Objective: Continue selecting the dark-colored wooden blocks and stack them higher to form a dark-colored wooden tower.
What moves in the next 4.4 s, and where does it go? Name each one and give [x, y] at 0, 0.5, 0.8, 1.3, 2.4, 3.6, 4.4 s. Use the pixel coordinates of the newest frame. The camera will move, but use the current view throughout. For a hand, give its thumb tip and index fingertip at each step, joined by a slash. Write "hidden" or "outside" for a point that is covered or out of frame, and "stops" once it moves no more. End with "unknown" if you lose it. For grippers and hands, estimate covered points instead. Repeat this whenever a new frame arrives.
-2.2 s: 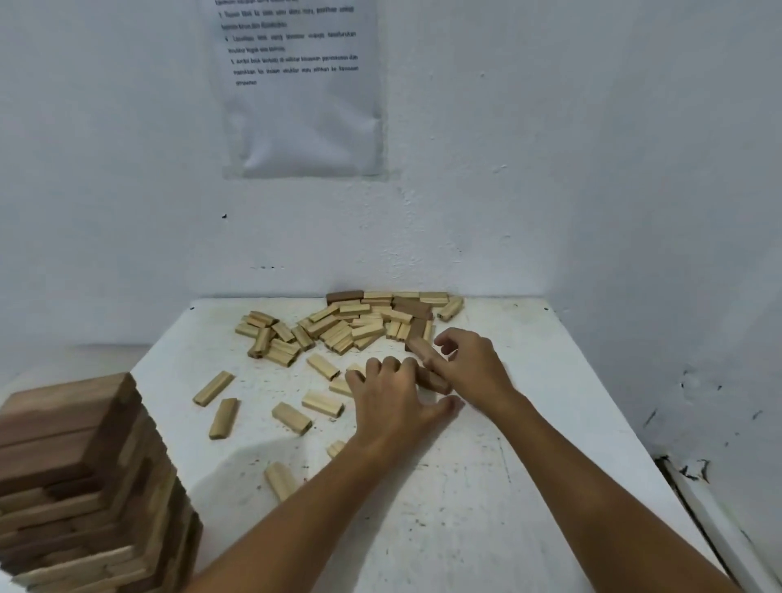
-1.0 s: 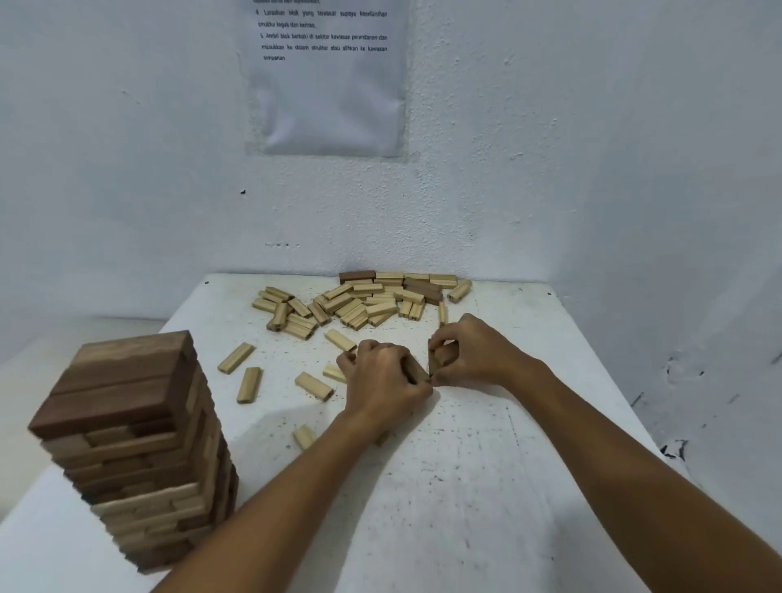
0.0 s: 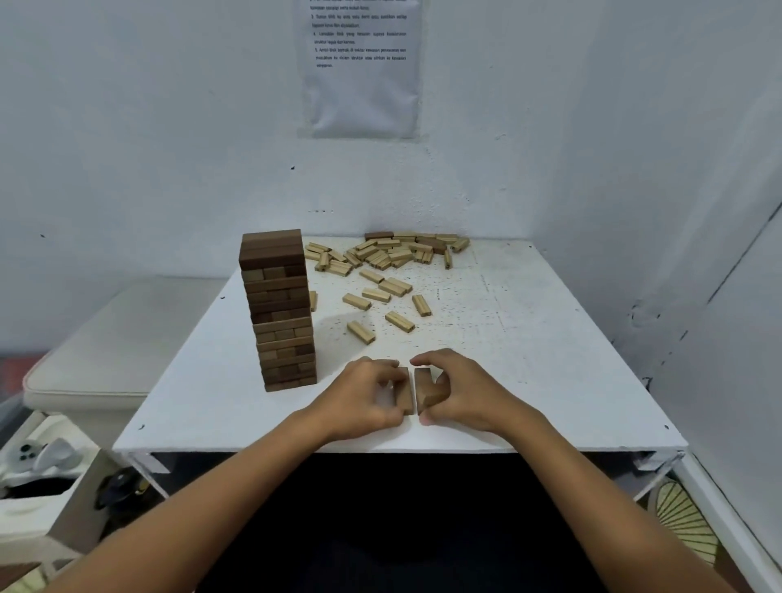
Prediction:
dark wooden block: [403, 390] [409, 388] [406, 384] [398, 378] [398, 368] [391, 383] [390, 383]
dark wooden block: [423, 388] [427, 389] [425, 386] [407, 382] [399, 381] [407, 383] [407, 385]
dark wooden block: [440, 388] [451, 372] [444, 395] [415, 396] [401, 399] [425, 382] [425, 383]
left hand: [402, 411]/[407, 390] [432, 415]/[423, 362] [422, 408]/[421, 363] [415, 412]/[417, 372] [383, 338]/[384, 315] [390, 372]/[395, 346] [406, 411]/[407, 339]
right hand: [420, 418]/[408, 359] [444, 370]/[449, 362] [449, 373]/[444, 366] [423, 388]/[434, 391] [432, 331]/[409, 317] [442, 374]/[427, 357] [413, 415]/[407, 332]

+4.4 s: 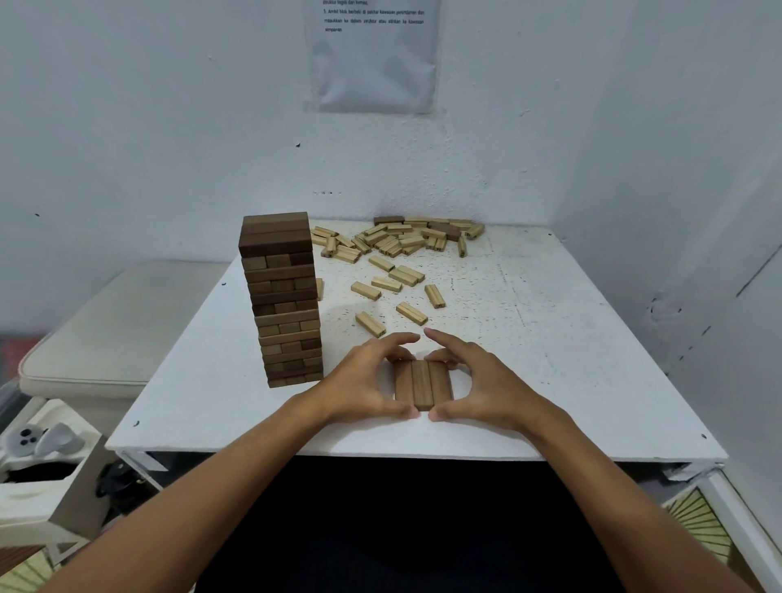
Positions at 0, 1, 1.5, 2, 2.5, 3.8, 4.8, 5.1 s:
dark wooden block: [403, 381] [405, 289] [278, 196] [250, 200] [257, 215] [257, 220] stops
dark wooden block: [422, 384] [429, 288] [300, 192] [269, 195] [276, 211] [276, 217] stops
dark wooden block: [441, 383] [454, 283] [325, 186] [292, 190] [296, 206] [297, 212] stops
left hand: [420, 412]/[421, 334] [429, 324]/[418, 246] [306, 214]/[293, 144] [268, 216]/[259, 160] [272, 231]/[254, 170] [272, 237]/[255, 178] [270, 238]/[257, 181] [269, 236]/[260, 183]
right hand: [427, 417]/[422, 327] [442, 325]/[420, 239] [310, 229]/[293, 147] [272, 217]/[258, 157] [280, 233]/[274, 182] stops

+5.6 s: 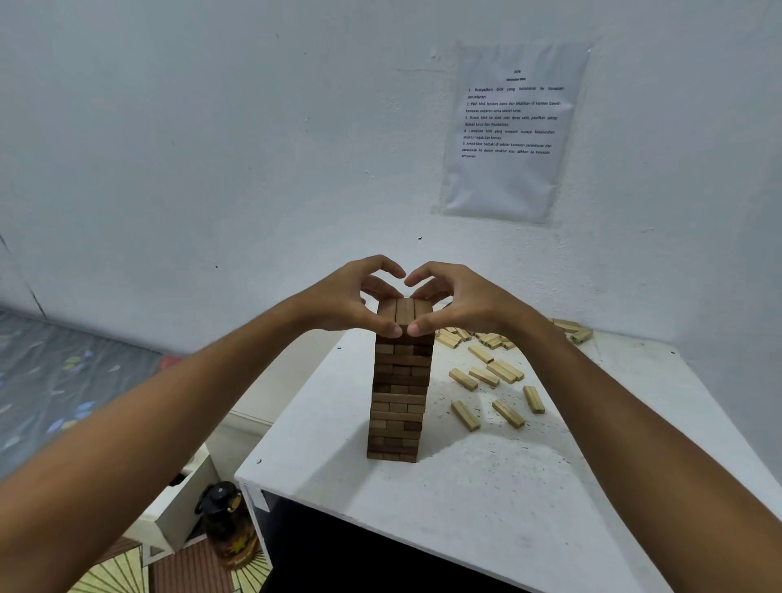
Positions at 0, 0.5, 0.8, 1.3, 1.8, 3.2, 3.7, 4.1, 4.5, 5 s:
dark reddish-brown wooden block: hidden hidden hidden hidden [509, 319] [490, 307] [482, 309] [482, 309] [462, 316] [439, 299]
dark wooden block: hidden hidden hidden hidden [570, 341] [543, 327] [542, 337] [543, 339] [539, 323] [536, 328]
left hand: [401, 332]/[405, 280] [404, 334]/[407, 279] [405, 308]/[406, 278] [425, 277]/[422, 261] [495, 276]/[496, 253] [467, 312]/[475, 304] [473, 313]/[472, 314] [474, 313]/[476, 315] [453, 318]/[451, 313] [431, 297]/[442, 284]
right hand: [407, 329]/[405, 283] [406, 328]/[404, 281] [406, 302]/[407, 278] [435, 279]/[437, 271] [527, 279]/[529, 269] [556, 325]/[539, 322] [548, 333]/[537, 328] [534, 326]/[532, 321] [538, 319]/[545, 319] [532, 319]/[541, 323]

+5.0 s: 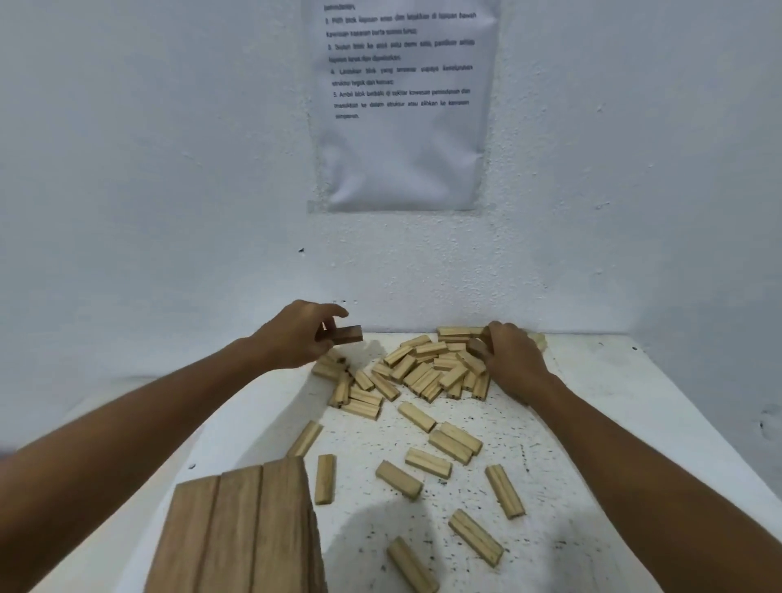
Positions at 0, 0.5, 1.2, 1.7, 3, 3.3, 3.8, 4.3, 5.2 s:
dark reddish-brown wooden block: [343, 335] [292, 255] outside outside outside outside outside outside outside
dark wooden block: [478, 348] [467, 299] outside outside outside outside outside outside outside
dark wooden block: [487, 334] [490, 285] outside outside outside outside outside outside outside
left hand: [329, 339]/[342, 314] [270, 293]/[309, 224] outside outside outside outside outside outside outside
right hand: [472, 340]/[483, 342] [467, 321]/[489, 308] outside outside outside outside outside outside outside

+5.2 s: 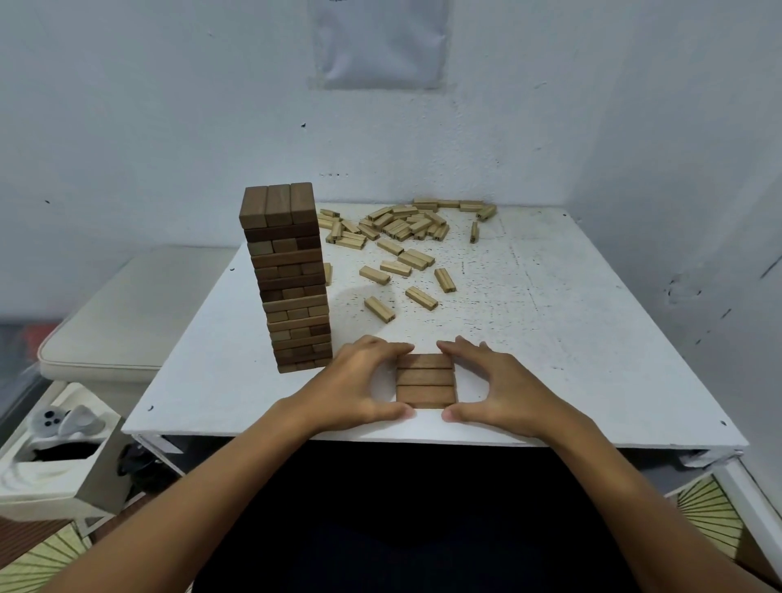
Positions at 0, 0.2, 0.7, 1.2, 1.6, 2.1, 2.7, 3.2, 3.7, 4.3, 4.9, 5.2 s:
dark reddish-brown wooden block: [425, 362] [425, 364] [430, 356] [433, 266] [322, 154] [265, 143] [269, 169] stops
dark wooden block: [425, 378] [426, 379] [431, 370] [437, 284] [327, 172] [270, 158] [271, 180] stops
dark wooden block: [426, 396] [426, 398] [432, 388] [440, 304] [331, 195] [273, 173] [275, 194] stops
left hand: [418, 408]/[414, 342] [417, 409]/[414, 354] [423, 402]/[420, 350] [425, 325]/[421, 265] [310, 202]/[318, 153] [254, 177]/[264, 138] [256, 193]/[265, 155] [254, 196]/[267, 159] [265, 204]/[266, 160] [266, 220]/[243, 160] [206, 166]/[224, 155] [212, 158]/[227, 154]
right hand: [439, 414]/[433, 335] [439, 410]/[429, 351] [447, 403]/[436, 355] [460, 324]/[442, 264] [354, 214]/[340, 156] [294, 185]/[282, 145] [293, 204]/[282, 160] [295, 204]/[283, 160] [293, 205]/[284, 156] [289, 209]/[298, 150] [321, 131]/[311, 156] [309, 129]/[296, 164]

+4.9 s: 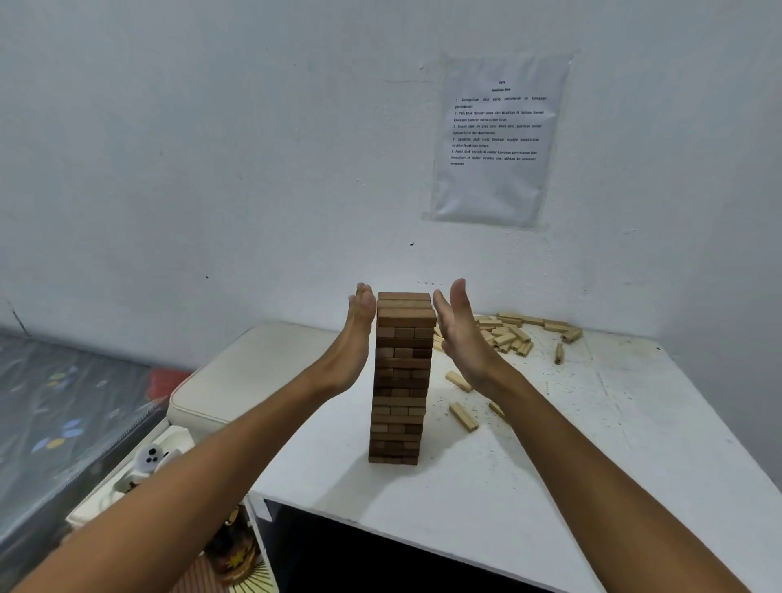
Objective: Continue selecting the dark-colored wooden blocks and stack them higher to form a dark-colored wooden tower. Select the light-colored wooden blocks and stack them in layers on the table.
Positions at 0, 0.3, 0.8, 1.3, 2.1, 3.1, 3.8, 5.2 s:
left hand: [375, 299]/[367, 277] [380, 294]/[370, 276] [380, 290]/[372, 277] [374, 292]/[377, 279] [354, 333]/[355, 322] [342, 319]/[354, 309] [406, 477]/[403, 470] [532, 427]/[522, 426]
right hand: [457, 283]/[430, 283] [448, 279]/[419, 288] [443, 285]/[426, 283] [429, 280]/[417, 285] [474, 316]/[455, 313] [481, 334]/[480, 319] [526, 398]/[520, 387] [526, 403]/[518, 386]

